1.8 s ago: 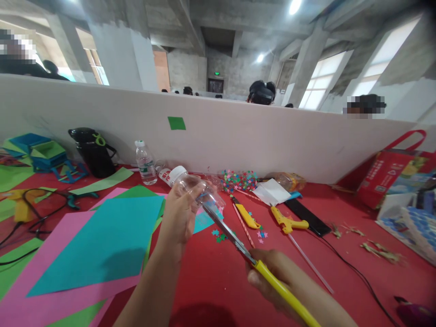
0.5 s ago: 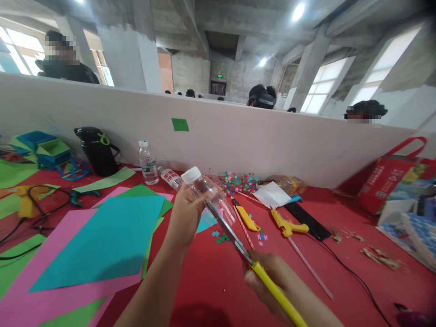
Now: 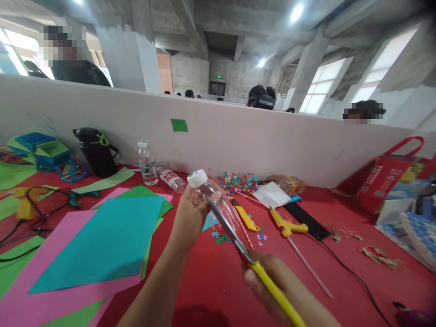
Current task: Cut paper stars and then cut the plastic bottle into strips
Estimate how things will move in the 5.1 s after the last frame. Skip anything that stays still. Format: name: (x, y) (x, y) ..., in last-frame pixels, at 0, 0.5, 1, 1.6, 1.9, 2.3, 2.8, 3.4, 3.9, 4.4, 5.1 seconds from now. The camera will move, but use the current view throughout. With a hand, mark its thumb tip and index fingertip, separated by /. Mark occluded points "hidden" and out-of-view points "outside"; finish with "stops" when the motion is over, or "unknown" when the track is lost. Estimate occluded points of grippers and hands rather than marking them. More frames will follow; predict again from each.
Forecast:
clear plastic bottle top with white cap: (210, 194) (213, 195) (214, 196) (215, 196) (215, 196) (222, 200) (240, 205) (238, 205) (236, 206) (195, 190) (204, 193)
scissors with yellow and red handles: (252, 263) (254, 262) (253, 260) (253, 258) (252, 255) (268, 233) (270, 220) (272, 221) (260, 232) (266, 260) (259, 261)
left hand: (223, 192)/(214, 187) (227, 194)/(217, 190) (228, 197)/(217, 190) (227, 195)/(218, 192) (225, 193)/(218, 191) (233, 201)/(226, 192) (253, 219)/(245, 197) (249, 216)/(248, 199) (243, 200)/(237, 196) (203, 182)/(204, 182) (215, 184)/(210, 186)
right hand: (239, 269)/(254, 287) (237, 267)/(255, 284) (242, 264)/(254, 281) (234, 265)/(258, 281) (233, 261)/(256, 275) (250, 234)/(265, 248) (254, 223)/(274, 233) (256, 222)/(275, 233) (249, 235)/(267, 244) (258, 273)/(279, 287) (248, 270)/(266, 286)

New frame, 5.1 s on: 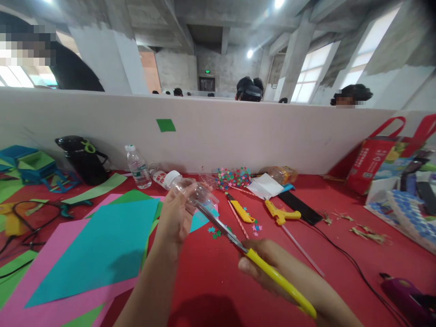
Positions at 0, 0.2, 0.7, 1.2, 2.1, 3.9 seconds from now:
clear plastic bottle top with white cap: (191, 192) (190, 191) (185, 189) (186, 189) (198, 193) (203, 195)
left hand: (200, 182)/(197, 184) (198, 182)/(196, 184) (195, 182)/(190, 181) (195, 184)/(197, 184) (206, 189)/(203, 186) (213, 193)/(206, 189)
right hand: (235, 261)/(255, 274) (234, 263)/(255, 274) (231, 265)/(252, 273) (227, 264)/(249, 274) (233, 263)/(251, 274) (231, 257)/(253, 266)

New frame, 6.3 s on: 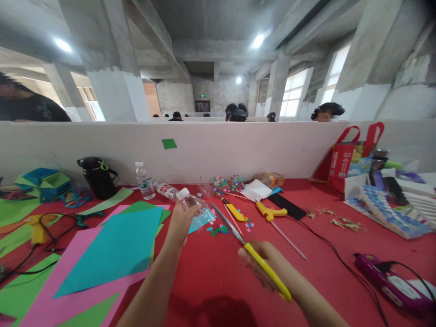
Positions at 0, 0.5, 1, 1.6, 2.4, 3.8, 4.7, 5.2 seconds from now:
clear plastic bottle top with white cap: (196, 205) (213, 198) (215, 195) (224, 189) (232, 181) (224, 183) (222, 184) (219, 188)
scissors with yellow and red handles: (246, 245) (231, 203) (240, 199) (254, 190) (259, 190) (251, 191) (251, 195) (245, 200)
left hand: (204, 204)/(200, 200) (221, 197)/(213, 190) (212, 197)/(218, 184) (225, 194)/(220, 182) (231, 198)/(235, 202) (221, 193)/(222, 202) (228, 196)/(227, 199) (228, 203)/(225, 202)
right hand: (234, 244)/(248, 262) (223, 209)/(237, 216) (229, 201)/(238, 209) (237, 196)/(245, 207) (244, 190)/(244, 206) (236, 195)/(243, 214) (235, 197)/(236, 207) (229, 202)/(233, 212)

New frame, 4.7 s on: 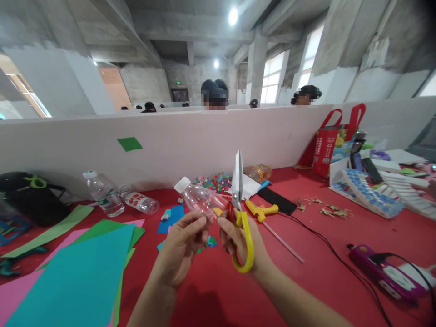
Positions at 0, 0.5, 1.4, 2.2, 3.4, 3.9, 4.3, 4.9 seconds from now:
clear plastic bottle top with white cap: (200, 200) (196, 205) (146, 196) (148, 196) (156, 197) (166, 200) (176, 204) (179, 206)
scissors with yellow and red handles: (239, 209) (232, 217) (219, 255) (218, 263) (219, 262) (219, 257) (220, 253) (221, 252)
left hand: (209, 218)/(208, 221) (210, 227)/(206, 225) (157, 218)/(150, 219) (158, 219)/(152, 219) (165, 222)/(158, 224) (177, 226)/(169, 227) (186, 232)/(177, 230) (189, 237)/(180, 234)
right hand: (219, 216)/(221, 228) (212, 224)/(218, 235) (201, 264)/(223, 273) (199, 275)/(220, 274) (199, 272)/(220, 276) (200, 265)/(222, 274) (202, 258)/(222, 270) (203, 259)/(224, 267)

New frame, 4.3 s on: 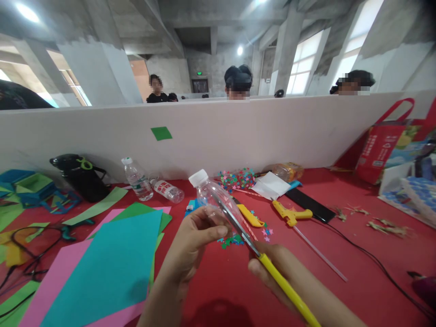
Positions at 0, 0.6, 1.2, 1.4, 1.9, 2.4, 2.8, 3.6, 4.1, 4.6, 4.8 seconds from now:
clear plastic bottle top with white cap: (215, 198) (218, 200) (215, 200) (220, 204) (220, 202) (184, 187) (188, 187) (196, 192) (201, 194) (207, 195) (210, 197)
scissors with yellow and red handles: (260, 256) (264, 256) (263, 257) (264, 255) (264, 253) (261, 256) (258, 266) (260, 266) (260, 263) (261, 264) (262, 260)
left hand: (227, 229)/(216, 226) (231, 235)/(220, 230) (230, 236)/(219, 231) (233, 238)/(222, 232) (234, 237)/(222, 231) (193, 207)/(190, 207) (199, 210)/(194, 206) (207, 215)/(203, 218) (215, 220)/(207, 224) (224, 225)/(212, 228) (229, 225)/(217, 230)
right hand: (244, 260)/(260, 274) (246, 261)/(267, 273) (242, 262)/(267, 274) (244, 258)/(266, 271) (242, 256)/(267, 269) (247, 270)/(262, 275) (241, 276)/(259, 277) (243, 275)/(263, 281) (240, 270)/(262, 275) (243, 269)/(262, 277) (244, 266)/(266, 274)

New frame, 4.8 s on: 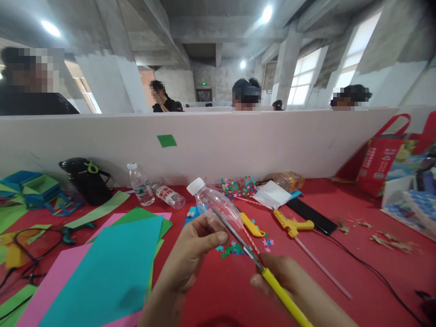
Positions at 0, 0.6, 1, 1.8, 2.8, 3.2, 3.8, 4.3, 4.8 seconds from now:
clear plastic bottle top with white cap: (213, 204) (217, 208) (217, 208) (224, 213) (224, 209) (187, 193) (198, 197) (199, 197) (204, 199)
scissors with yellow and red handles: (263, 270) (263, 268) (263, 273) (268, 270) (265, 259) (265, 272) stops
left hand: (231, 232)/(219, 237) (234, 236)/(221, 239) (235, 241)/(222, 243) (239, 249)/(229, 245) (233, 238)/(225, 238) (197, 213)/(193, 213) (207, 216)/(202, 215) (208, 218)/(205, 219) (214, 224)/(211, 226)
right hand: (245, 275)/(267, 286) (246, 272)/(266, 285) (244, 274)/(266, 288) (247, 273)/(267, 289) (248, 266)/(268, 276) (249, 283)/(266, 290) (247, 281)/(264, 288) (249, 283)/(267, 294) (246, 279)/(268, 290)

